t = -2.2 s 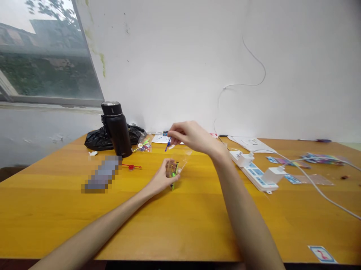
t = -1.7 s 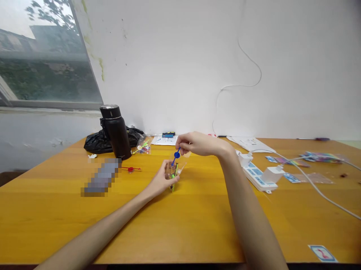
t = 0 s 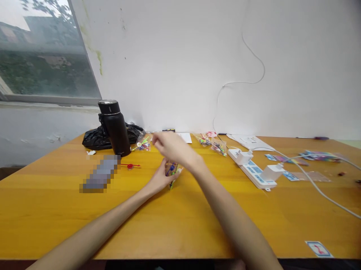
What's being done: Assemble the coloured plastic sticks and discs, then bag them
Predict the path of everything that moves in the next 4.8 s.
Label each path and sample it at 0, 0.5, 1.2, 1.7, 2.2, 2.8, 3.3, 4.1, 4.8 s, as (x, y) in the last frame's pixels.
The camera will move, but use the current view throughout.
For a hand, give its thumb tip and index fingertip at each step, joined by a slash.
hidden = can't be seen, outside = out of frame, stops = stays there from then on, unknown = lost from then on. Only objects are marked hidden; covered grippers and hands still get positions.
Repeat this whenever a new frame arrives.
blue plastic stick with disc: (171, 168) (171, 166) (170, 164) (169, 164) (169, 164) (169, 163) (168, 164) (166, 161) (171, 160)
red plastic stick with disc: (130, 166) (135, 162) (178, 132) (175, 156) (175, 159) (173, 159) (171, 159) (169, 164) (177, 162)
clear plastic bag: (174, 172) (173, 170) (173, 167) (172, 167) (172, 167) (171, 166) (170, 166) (169, 164) (176, 161)
right hand: (158, 144)/(154, 148) (144, 170)/(142, 172) (188, 124)/(181, 125) (180, 146)/(175, 149) (180, 149)/(176, 151) (178, 152)/(176, 154) (175, 152)/(173, 154) (174, 144)/(174, 152) (188, 145)/(186, 147)

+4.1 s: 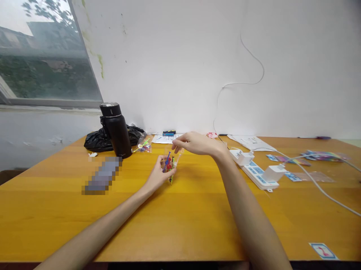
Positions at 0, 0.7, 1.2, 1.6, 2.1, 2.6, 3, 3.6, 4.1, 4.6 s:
blue plastic stick with disc: (167, 163) (172, 162) (168, 167) (170, 167) (174, 168) (188, 158) (186, 160) (190, 160) (193, 161) (188, 164)
red plastic stick with disc: (170, 166) (177, 163) (176, 167) (176, 167) (182, 168) (196, 159) (194, 160) (197, 160) (199, 161) (195, 162)
clear plastic bag: (170, 165) (176, 162) (173, 164) (175, 165) (178, 166) (192, 157) (191, 158) (194, 159) (195, 159) (192, 162)
left hand: (177, 168)/(171, 160) (180, 171)/(174, 160) (182, 173)/(182, 167) (182, 172)/(181, 162) (182, 173)/(180, 161) (177, 166)/(175, 165) (178, 168)/(178, 169) (178, 166)/(177, 170) (178, 169)/(177, 173) (180, 173)/(179, 163)
right hand: (174, 145)/(175, 153) (189, 146)/(187, 149) (187, 154)/(183, 151) (187, 151)/(185, 152) (178, 152)/(178, 155) (192, 141)/(193, 145) (193, 142)/(194, 146) (197, 142)/(198, 145) (199, 143)/(200, 145) (191, 147)/(190, 150)

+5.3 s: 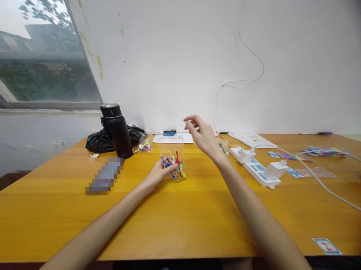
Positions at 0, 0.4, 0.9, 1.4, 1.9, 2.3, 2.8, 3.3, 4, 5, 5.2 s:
blue plastic stick with disc: (168, 166) (171, 173) (174, 178) (173, 182) (175, 183) (174, 190) (175, 189) (178, 187) (176, 185) stops
red plastic stick with disc: (178, 163) (182, 170) (182, 176) (182, 178) (184, 179) (183, 186) (185, 186) (187, 184) (185, 183) stops
clear plastic bag: (173, 163) (177, 169) (178, 173) (178, 177) (180, 178) (179, 185) (180, 186) (182, 183) stops
left hand: (179, 165)/(178, 161) (183, 173)/(182, 169) (174, 159)/(174, 158) (174, 158)/(173, 153) (173, 160)/(177, 160) (176, 160)/(174, 157) (175, 162)/(174, 160) (173, 160)/(172, 158) (173, 160)/(172, 158) (172, 160)/(171, 159) (172, 160)/(170, 156)
right hand: (189, 125)/(186, 125) (185, 160)/(183, 161) (185, 159)/(185, 160) (188, 158)/(187, 153) (191, 155)/(187, 156) (185, 161)/(183, 162) (185, 162)/(185, 165) (187, 160)/(187, 163) stops

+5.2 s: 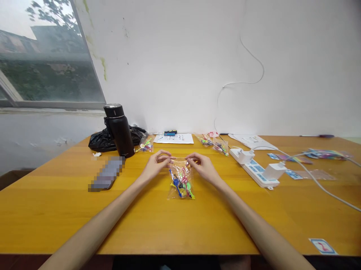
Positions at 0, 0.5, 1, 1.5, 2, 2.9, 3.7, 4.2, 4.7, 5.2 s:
blue plastic stick with disc: (176, 182) (180, 175) (173, 165) (181, 154) (189, 152) hidden hidden hidden hidden hidden
red plastic stick with disc: (184, 180) (189, 174) (181, 162) (187, 152) (195, 150) hidden hidden hidden hidden hidden
clear plastic bag: (180, 179) (186, 173) (176, 161) (185, 150) (193, 148) (213, 144) (222, 146) (219, 147) stops
left hand: (172, 159)/(170, 156) (186, 179)/(186, 165) (179, 169)/(177, 158) (171, 158)/(174, 157) (176, 168)/(178, 167) (177, 171)/(179, 170) stops
right hand: (188, 159)/(186, 160) (193, 154)/(191, 154) (186, 161)/(184, 155) (186, 160)/(186, 157) (194, 156)/(195, 157) (212, 149)/(213, 151) (226, 151)/(233, 147) (223, 148)/(229, 146) (212, 151)/(210, 148) (207, 156)/(206, 150)

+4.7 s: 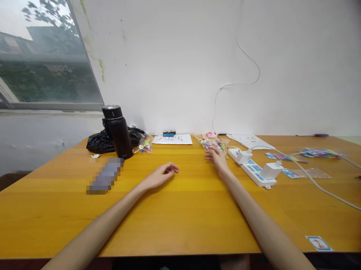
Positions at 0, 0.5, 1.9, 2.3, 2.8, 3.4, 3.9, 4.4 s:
clear plastic bag: (145, 145) (145, 145) (145, 145) (145, 145) (145, 145) (145, 145) (145, 144) (153, 146)
left hand: (176, 172)/(179, 171) (175, 172)/(179, 171) (169, 170)/(173, 175) (169, 168)/(173, 174) (170, 169)/(176, 174) (153, 158)/(151, 149) (149, 158)/(147, 149) (151, 159)/(154, 156)
right hand: (210, 151)/(209, 148) (206, 156)/(205, 150) (189, 170)/(187, 169) stops

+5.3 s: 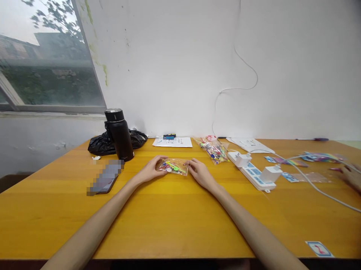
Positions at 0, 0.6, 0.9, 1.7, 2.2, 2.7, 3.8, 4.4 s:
clear plastic bag: (174, 167) (175, 165) (175, 162) (168, 162) (166, 161) (166, 159) (177, 162) (177, 159)
bunch of coloured sticks and discs: (172, 167) (175, 167) (176, 163) (173, 166) (183, 173) stops
left hand: (167, 171)/(168, 158) (170, 171)/(167, 151) (168, 164)/(165, 148) (168, 161)/(165, 149) (164, 157)/(161, 146) (161, 154)/(162, 144) (167, 157)/(170, 151) (166, 156)/(167, 147)
right hand: (189, 166)/(184, 166) (183, 172)/(180, 165) (183, 170)/(179, 161) (182, 170)/(178, 167) (187, 167)/(183, 166) (186, 163)/(182, 160) (186, 164)/(182, 159) (188, 163)/(187, 150)

